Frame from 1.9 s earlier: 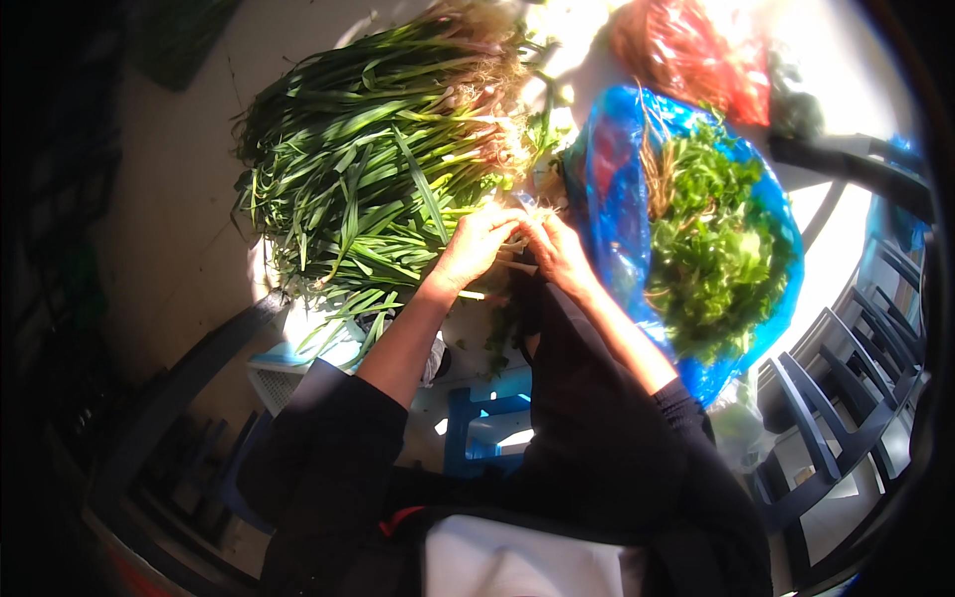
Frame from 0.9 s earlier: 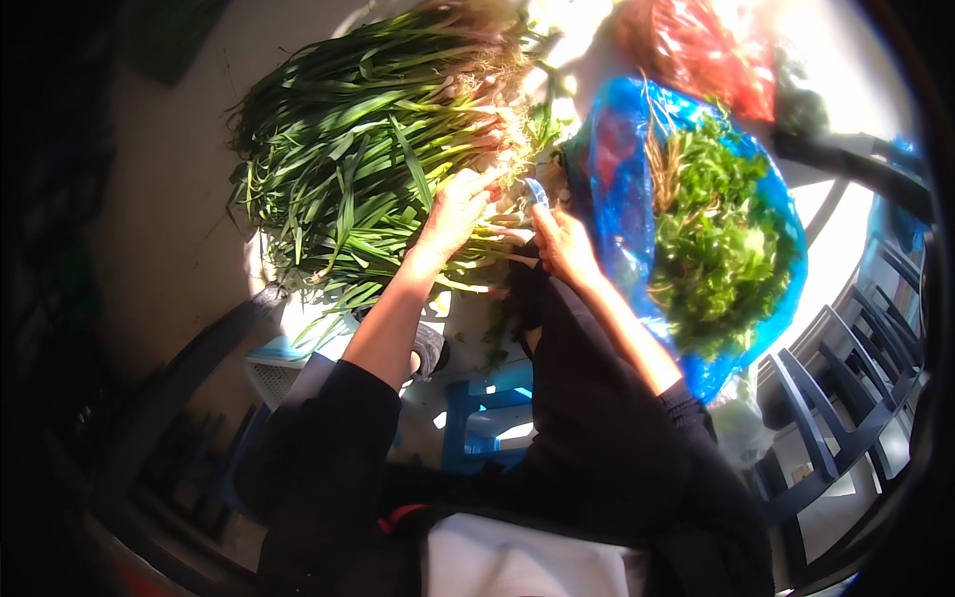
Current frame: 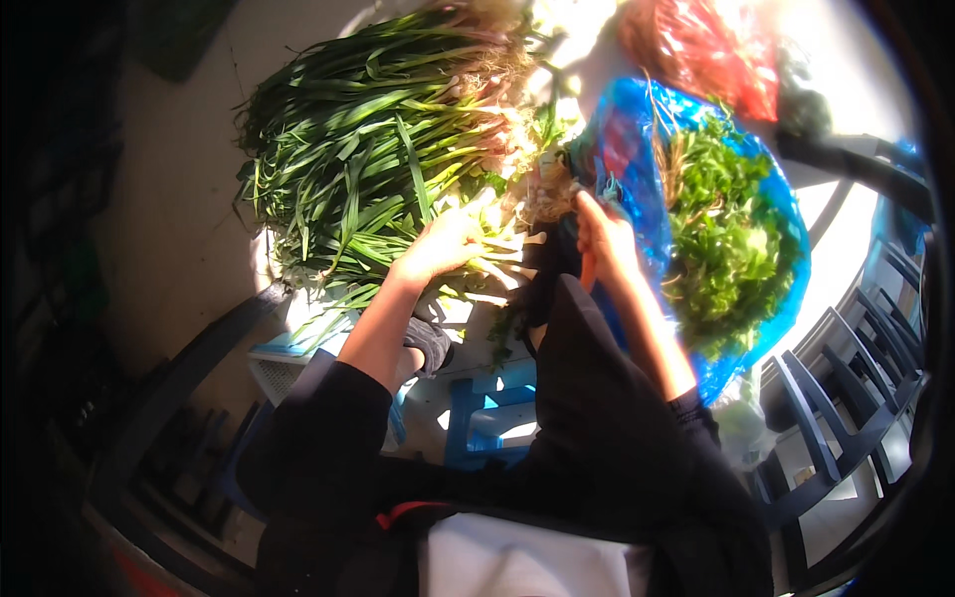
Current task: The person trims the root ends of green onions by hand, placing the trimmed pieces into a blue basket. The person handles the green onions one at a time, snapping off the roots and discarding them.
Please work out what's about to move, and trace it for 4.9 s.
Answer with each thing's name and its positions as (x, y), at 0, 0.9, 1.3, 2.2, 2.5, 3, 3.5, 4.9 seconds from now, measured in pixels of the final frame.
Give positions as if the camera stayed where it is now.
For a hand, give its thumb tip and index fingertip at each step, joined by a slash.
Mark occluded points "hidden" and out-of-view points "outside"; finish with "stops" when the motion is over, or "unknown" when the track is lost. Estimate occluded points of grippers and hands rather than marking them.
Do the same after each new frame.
small knife with orange handle: (583, 224) (550, 197) (511, 199) (526, 219) (514, 211) (533, 213) (516, 207) (535, 209)
green onion: hidden (410, 191) (401, 214) (415, 201) (406, 212) hidden hidden hidden
green onion: hidden hidden hidden hidden hidden (414, 172) (406, 220) hidden
left hand: (480, 248)/(477, 246) (491, 173)/(497, 157) (488, 200)/(499, 191) (500, 192)/(498, 190) (497, 210)/(502, 203) (485, 163)/(478, 158) (506, 209)/(506, 208) (487, 176)/(474, 170)
right hand: (584, 192)/(580, 210) (543, 196)/(542, 219) (494, 198)/(491, 198) (515, 198)/(510, 223) (510, 207)/(497, 222) (527, 203)/(526, 233) (505, 203)/(501, 218) (533, 200)/(533, 230)

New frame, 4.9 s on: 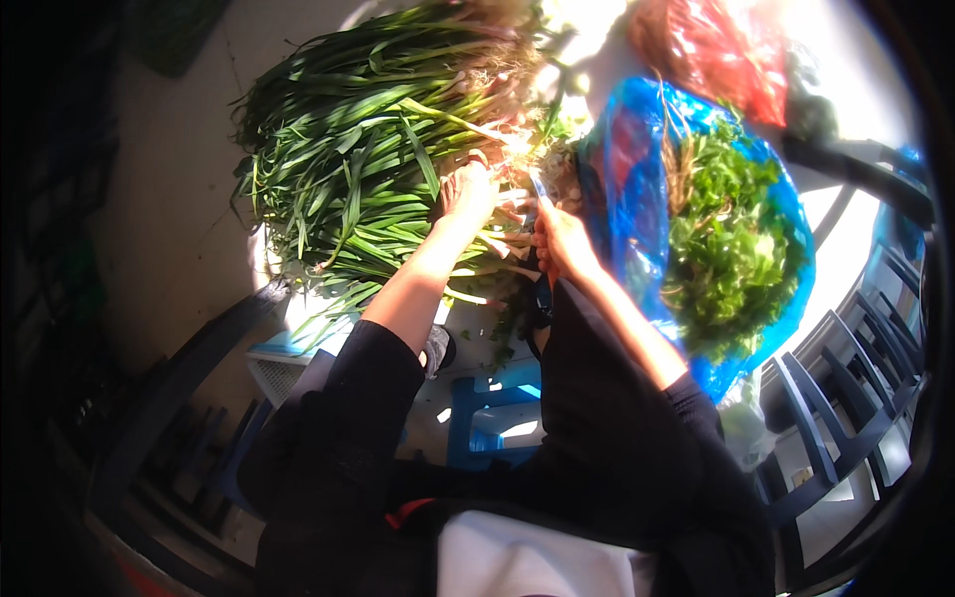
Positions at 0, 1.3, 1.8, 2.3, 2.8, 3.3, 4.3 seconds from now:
small knife with orange handle: (543, 209) (545, 209) (522, 203) (543, 213) (523, 215) (546, 212) (538, 225)
green onion: hidden (416, 182) (408, 203) hidden hidden hidden hidden
green onion: (413, 106) (413, 106) (413, 106) (400, 120) (412, 197) hidden hidden
green onion: hidden hidden hidden hidden hidden (416, 161) (424, 185)
left hand: (494, 173)/(481, 167) (511, 164)/(504, 157) (503, 194)/(511, 188) (491, 156)/(496, 144) (508, 190)/(517, 175) (491, 156)/(486, 150) (520, 189)/(522, 182)
right hand: (541, 199)/(540, 230) (539, 192)/(533, 218) (509, 192)/(509, 213) (536, 190)/(537, 216) (532, 203)/(529, 237) (544, 194)/(534, 220) (546, 204)/(542, 248)

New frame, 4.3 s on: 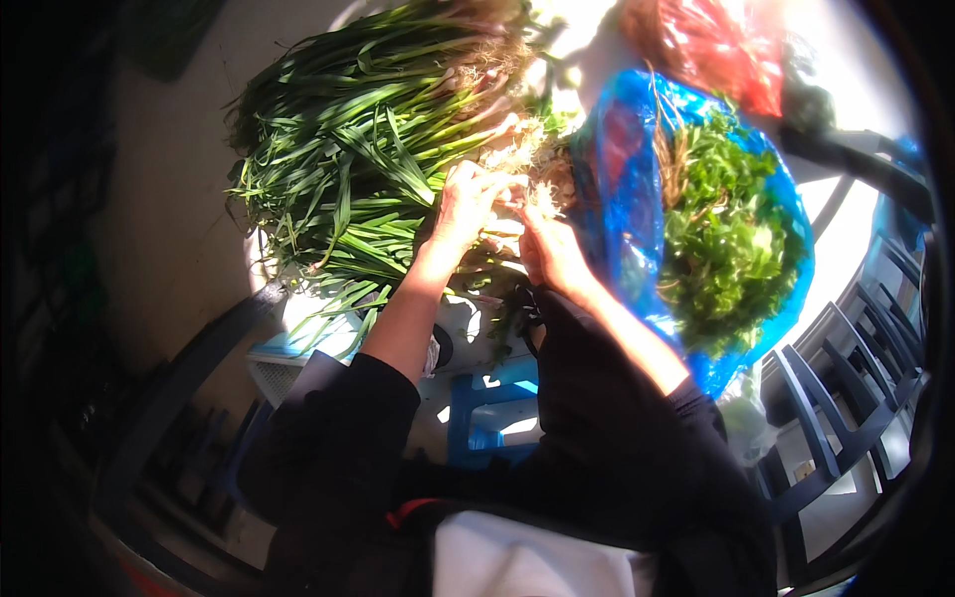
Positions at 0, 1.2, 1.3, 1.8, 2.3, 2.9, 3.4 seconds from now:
small knife with orange handle: (531, 219) (540, 195) (527, 196) (554, 197) (538, 194) (518, 199) (544, 196)
green onion: hidden hidden hidden (417, 158) (417, 182) (416, 188) hidden
left hand: (512, 183)/(514, 176) (505, 178)/(512, 170) (506, 192)/(514, 186) (515, 144)/(515, 132) (510, 184)/(511, 176) (507, 201)/(515, 194) (500, 140)/(497, 136)
right hand: (538, 198)/(535, 243) (529, 184)/(525, 204) (516, 188)/(511, 202) (552, 178)/(539, 217) (530, 179)/(533, 206) (521, 190)/(520, 222) (545, 179)/(538, 218)

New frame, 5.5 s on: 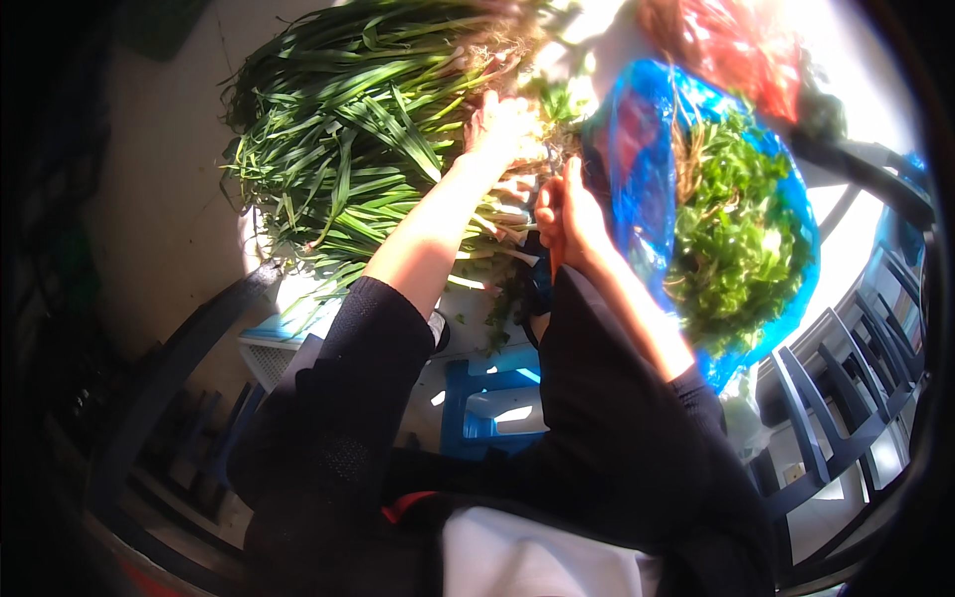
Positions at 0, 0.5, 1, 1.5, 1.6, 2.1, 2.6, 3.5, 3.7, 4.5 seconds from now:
small knife with orange handle: (564, 188) (535, 177) (539, 184) (561, 175) (552, 179) (533, 190) (554, 179) (533, 163) (505, 166) (476, 163)
green onion: (425, 146) (419, 163) (424, 169) hidden hidden hidden hidden hidden hidden hidden
green onion: hidden hidden hidden (409, 133) (411, 154) (404, 174) (429, 178) (422, 159) (391, 171) hidden
left hand: (530, 124)/(518, 111) (514, 169)/(523, 161) (534, 139)/(525, 124) (515, 110)/(513, 101) (519, 140)/(518, 135) (512, 164)/(514, 155) (541, 173)/(547, 155) (522, 168)/(530, 161) (498, 154)/(507, 148) (435, 150)/(437, 139)
right hand: (568, 160)/(546, 200) (526, 167)/(518, 189) (543, 174)/(551, 221) (559, 154)/(553, 190) (544, 152)/(541, 182) (529, 159)/(520, 195) (552, 165)/(553, 203) (532, 166)/(517, 175) (505, 157)/(492, 191) (480, 176)/(486, 169)

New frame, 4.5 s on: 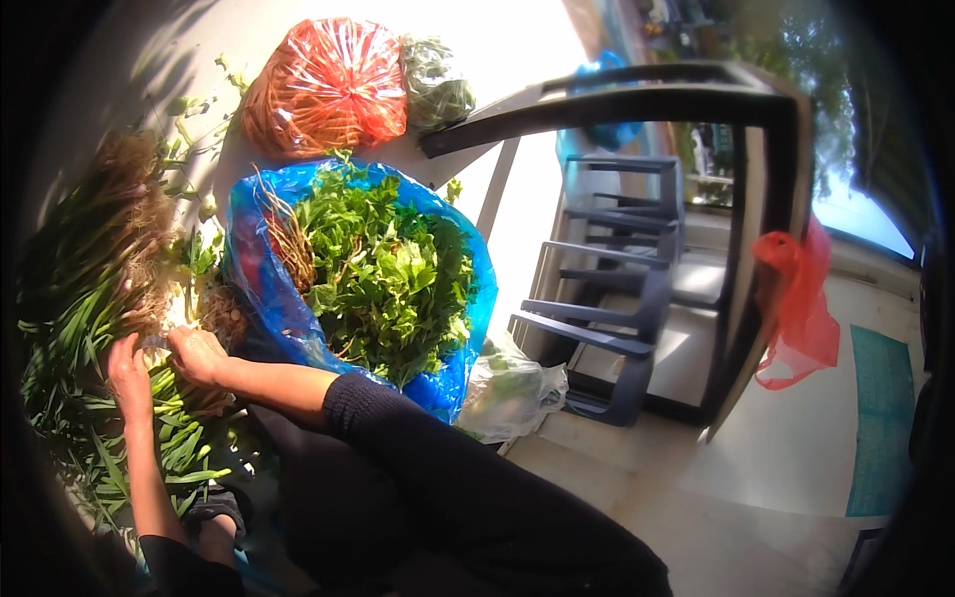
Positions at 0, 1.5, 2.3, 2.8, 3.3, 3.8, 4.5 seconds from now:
small knife with orange handle: (169, 345) (180, 356) (198, 353) (202, 337) (199, 352) (190, 360) (199, 355)
green onion: (90, 381) (116, 413) hidden hidden hidden hidden hidden
green onion: hidden hidden hidden hidden (99, 360) (120, 401) hidden
left hand: (138, 350)/(135, 339) (167, 366)/(165, 352) (164, 339)/(161, 329) (181, 336)/(180, 329) (150, 322)/(142, 317) (172, 355)/(170, 340) (148, 332)/(140, 327)
right hand: (177, 355)/(178, 345) (164, 356)/(175, 365) (178, 337)/(186, 349) (188, 321)/(191, 343) (182, 332)/(196, 361) (170, 346)/(182, 361) (180, 325)/(192, 357)

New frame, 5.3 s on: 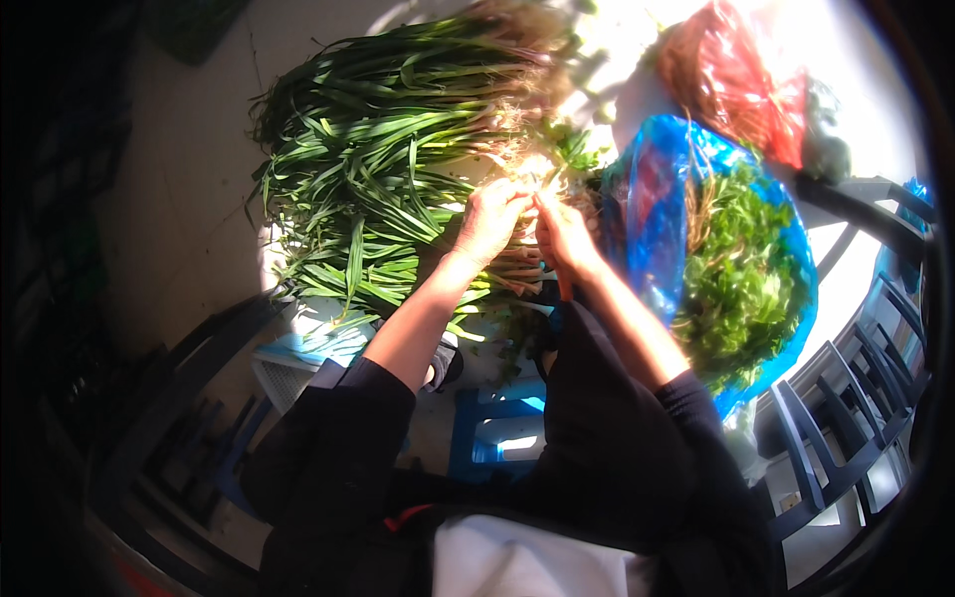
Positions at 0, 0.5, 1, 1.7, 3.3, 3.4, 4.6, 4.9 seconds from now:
small knife with orange handle: (548, 221) (540, 222) (533, 226) (522, 226) (523, 213) stops
green onion: hidden hidden (403, 175) (417, 205) hidden hidden hidden hidden
left hand: (526, 201)/(529, 192) (500, 190)/(504, 175) (478, 181)/(483, 175) (501, 209)/(506, 197) (505, 207)/(511, 200) (503, 203)/(509, 196) (495, 180)/(504, 173) (498, 198)/(504, 187)
right hand: (539, 197)/(529, 217) (544, 192)/(534, 235) (533, 199)/(525, 230) (516, 194)/(512, 228) (518, 203)/(522, 227) (522, 199)/(524, 230) (511, 181)/(508, 202) (512, 195)/(511, 223)

